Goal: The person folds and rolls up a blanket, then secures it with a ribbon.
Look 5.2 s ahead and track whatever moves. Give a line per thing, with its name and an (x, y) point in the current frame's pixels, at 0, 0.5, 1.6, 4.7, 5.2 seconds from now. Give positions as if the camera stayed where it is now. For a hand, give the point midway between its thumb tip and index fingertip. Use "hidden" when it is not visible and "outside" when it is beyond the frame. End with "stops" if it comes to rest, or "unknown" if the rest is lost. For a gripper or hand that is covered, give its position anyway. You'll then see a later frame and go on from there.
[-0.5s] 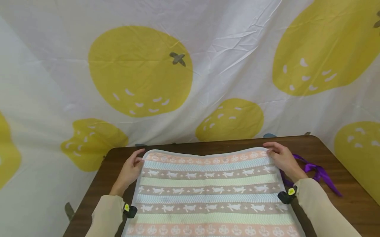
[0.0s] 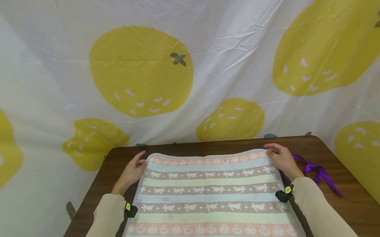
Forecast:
left hand: (151, 154) (148, 157) (173, 170) (285, 236) (251, 210)
right hand: (264, 147) (265, 149) (271, 163) (267, 160) (268, 154)

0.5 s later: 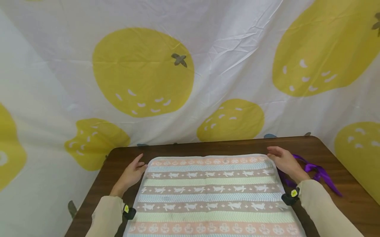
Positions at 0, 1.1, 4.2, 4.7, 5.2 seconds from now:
pastel striped blanket: (213, 199) (213, 199) (213, 200) (210, 199) (201, 198)
left hand: (149, 157) (174, 169) (285, 235) (251, 209) (224, 190)
right hand: (265, 149) (271, 163) (267, 160) (267, 154) (252, 137)

